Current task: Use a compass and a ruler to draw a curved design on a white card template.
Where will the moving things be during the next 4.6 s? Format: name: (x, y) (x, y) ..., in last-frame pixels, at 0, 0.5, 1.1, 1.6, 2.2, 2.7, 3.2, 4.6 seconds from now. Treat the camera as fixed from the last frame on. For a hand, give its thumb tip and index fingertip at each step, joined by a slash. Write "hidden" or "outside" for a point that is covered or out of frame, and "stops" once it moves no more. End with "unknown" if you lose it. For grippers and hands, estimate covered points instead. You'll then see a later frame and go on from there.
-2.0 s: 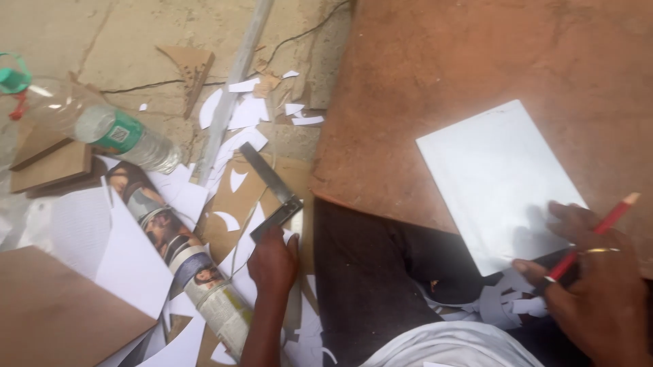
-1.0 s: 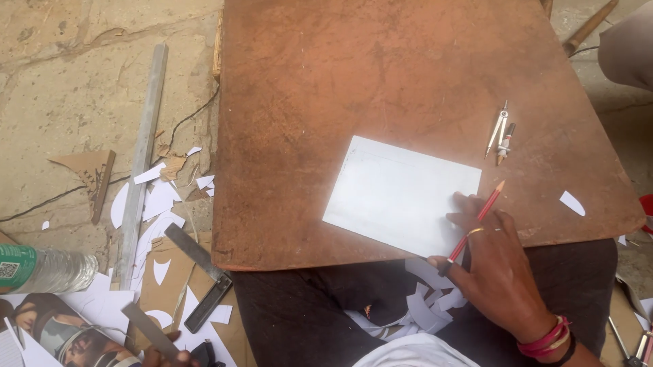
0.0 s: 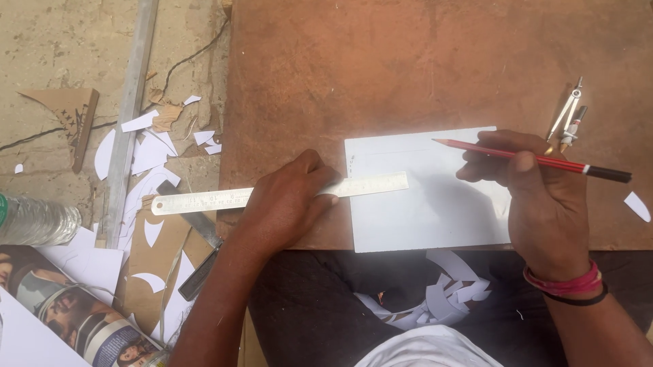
white rectangular card: (426, 191) (426, 191) (426, 191) (426, 191) (435, 205) (408, 199) (387, 180) (384, 179)
red pencil with black end: (531, 159) (495, 157) (485, 161) (482, 161) (518, 182) (493, 226) (469, 215) (465, 214)
short flat steel ruler: (281, 195) (281, 194) (284, 192) (282, 192) (342, 241) (374, 183) (368, 163) (381, 150)
left hand: (333, 203)/(333, 182) (334, 202)/(334, 182) (336, 202)/(337, 182) (335, 202)/(334, 182) (356, 255)/(345, 242) (370, 131)/(366, 97) (376, 224)/(359, 162) (397, 238)/(373, 160)
right hand: (513, 158)/(486, 135) (461, 159)/(454, 163) (450, 164)/(444, 167) (446, 166)/(440, 169) (505, 195)/(491, 166) (458, 255)/(484, 203) (434, 237)/(463, 169) (433, 238)/(455, 197)

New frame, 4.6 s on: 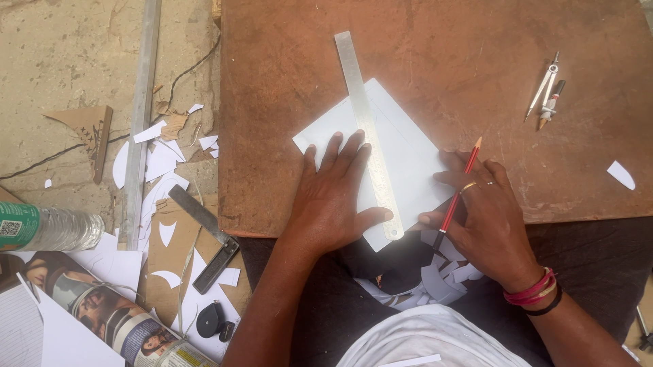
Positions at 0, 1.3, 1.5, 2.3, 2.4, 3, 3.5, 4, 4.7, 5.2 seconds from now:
white rectangular card: (373, 163) (374, 164) (374, 164) (377, 166) (377, 166) (383, 176) (383, 176) (372, 173) (325, 143) (325, 143)
red pencil with black end: (458, 194) (429, 151) (428, 152) (463, 186) (452, 193) (499, 167) (463, 160) stops
short flat steel ruler: (369, 136) (369, 135) (368, 135) (347, 191) (345, 209) (219, 214) hidden hidden hidden hidden
metal drawing compass with pencil stub: (546, 91) (546, 91) (546, 91) (546, 91) (546, 91) (546, 91) (561, 97) (542, 84) (340, 176) (295, 202)
left hand: (389, 220)/(362, 145) (388, 221)/(361, 146) (389, 220)/(362, 146) (379, 262)/(344, 198) (388, 260)/(348, 213) (243, 263)/(221, 240) (250, 285)/(235, 271) (359, 239)/(320, 181) (345, 184)/(349, 187) (280, 220)/(284, 223)
right hand: (423, 217)/(443, 177) (410, 154)/(407, 144) (410, 156)/(405, 144) (442, 202)/(442, 169) (426, 217)/(432, 177) (496, 176)/(478, 156) (571, 101)/(581, 103) (545, 108)/(550, 94) (360, 197)/(346, 187) (358, 210)/(347, 185)

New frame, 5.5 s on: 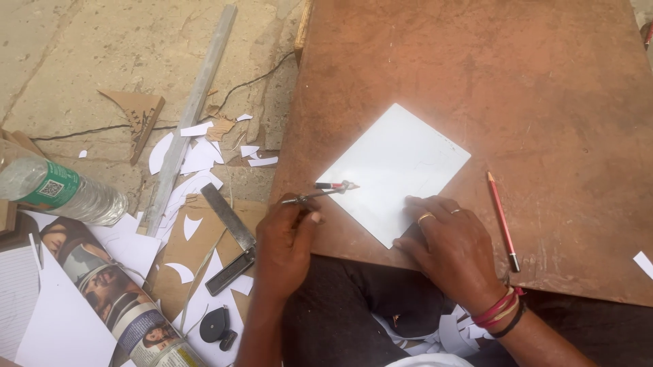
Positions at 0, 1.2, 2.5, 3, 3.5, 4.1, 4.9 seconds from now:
white rectangular card: (393, 174) (393, 182) (390, 193) stops
metal drawing compass with pencil stub: (322, 192) (356, 162) (371, 175) (370, 177) (368, 177) (369, 176) (433, 179)
left hand: (315, 215)/(318, 213) (347, 178)/(348, 176) (358, 182)/(356, 177) (357, 182)/(356, 180) (358, 188)/(354, 183) (359, 185)/(357, 183) (414, 181)/(424, 184)
right hand: (399, 244)/(408, 215) (392, 239)/(396, 219) (385, 189)/(380, 183) (382, 191)/(380, 184) (385, 191)/(381, 183) (384, 190)/(383, 183) (421, 174)/(403, 166)

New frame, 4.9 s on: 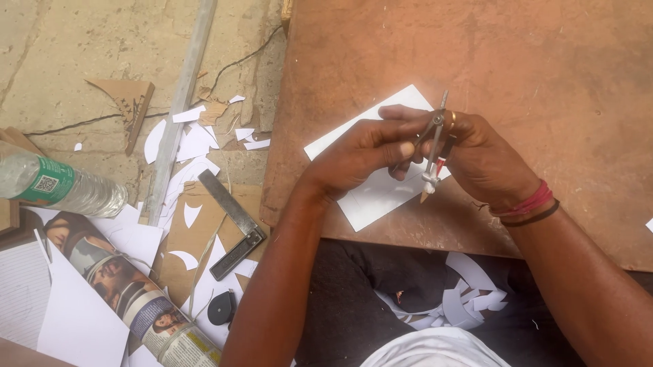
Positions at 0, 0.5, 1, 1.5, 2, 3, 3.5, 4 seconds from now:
white rectangular card: (385, 168) (385, 168) (385, 168) (385, 168) (385, 168) (388, 172) (405, 161) (405, 168)
metal drawing compass with pencil stub: (434, 145) (436, 118) (432, 123) (430, 126) (411, 135) (434, 150) (439, 122) (451, 129)
left hand: (413, 147)/(424, 150) (412, 130)/(413, 125) (407, 134)/(406, 133) (405, 135)/(403, 134) (397, 156)/(391, 152) (365, 237)/(342, 198) (407, 131)/(402, 102) (421, 115)/(428, 118)
right hand: (420, 140)/(400, 132) (429, 135)/(423, 133) (425, 139)/(420, 137) (423, 141)/(420, 139) (416, 147)/(412, 140) (434, 166)/(429, 163) (438, 135)/(437, 133) (439, 141)/(438, 137)

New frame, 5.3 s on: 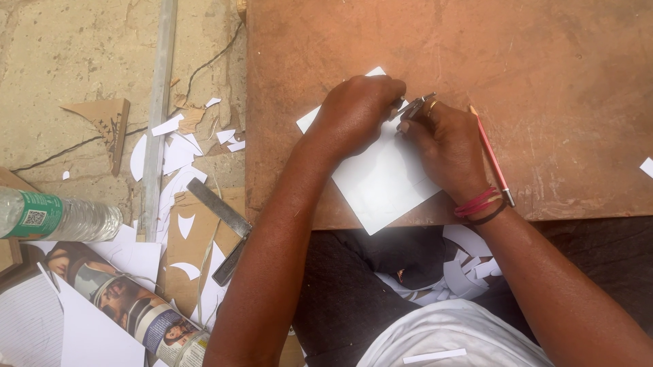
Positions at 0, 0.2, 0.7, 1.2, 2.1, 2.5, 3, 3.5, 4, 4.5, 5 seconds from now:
metal drawing compass with pencil stub: (412, 108) (408, 108) (391, 107) (390, 109) (391, 109) (391, 109) (404, 111) (410, 110) (409, 110) (407, 108) (392, 108)
left hand: (386, 104)/(389, 113) (383, 116)/(385, 118) (393, 133)/(385, 132) (393, 133)/(388, 132) (393, 133)/(388, 133) (394, 133)/(389, 135) (366, 118)/(381, 116) (379, 104)/(387, 110) (379, 104)/(387, 111) (379, 105)/(387, 110) (388, 131)/(379, 131)
right hand: (403, 124)/(405, 118) (403, 125)/(405, 120) (393, 125)/(390, 116) (393, 125)/(388, 114) (394, 125)/(389, 116) (395, 123)/(389, 115) (403, 127)/(400, 122) (404, 128)/(406, 122) (403, 128)/(406, 122) (403, 125)/(406, 124) (398, 124)/(393, 117)

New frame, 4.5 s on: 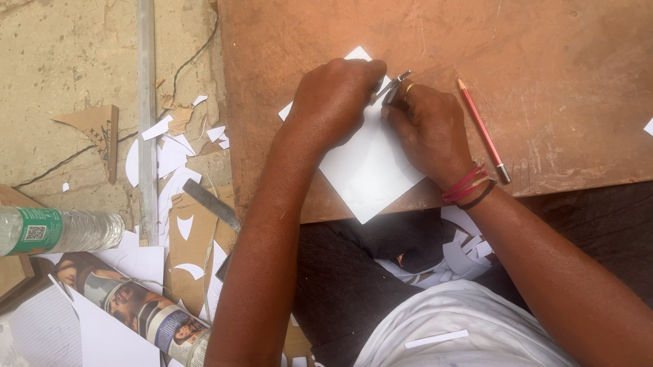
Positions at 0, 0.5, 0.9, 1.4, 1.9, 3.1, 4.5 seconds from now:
white rectangular card: (363, 138) (363, 138) (363, 138) (363, 138) (363, 138) (349, 122) (360, 117)
metal drawing compass with pencil stub: (391, 89) (374, 90) (374, 96) (387, 92) (389, 90) (326, 130) (347, 117)
left hand: (362, 89)/(370, 93) (372, 115)/(363, 117) (378, 120)/(370, 121) (355, 97)/(362, 101) (364, 88)/(369, 96) (332, 140)/(335, 138) (350, 133)/(346, 138)
right hand: (388, 108)/(391, 107) (383, 106)/(377, 100) (380, 110)/(375, 103) (388, 114)/(388, 109) (389, 113)/(392, 109) (388, 164)/(388, 128) (361, 113)/(355, 109)

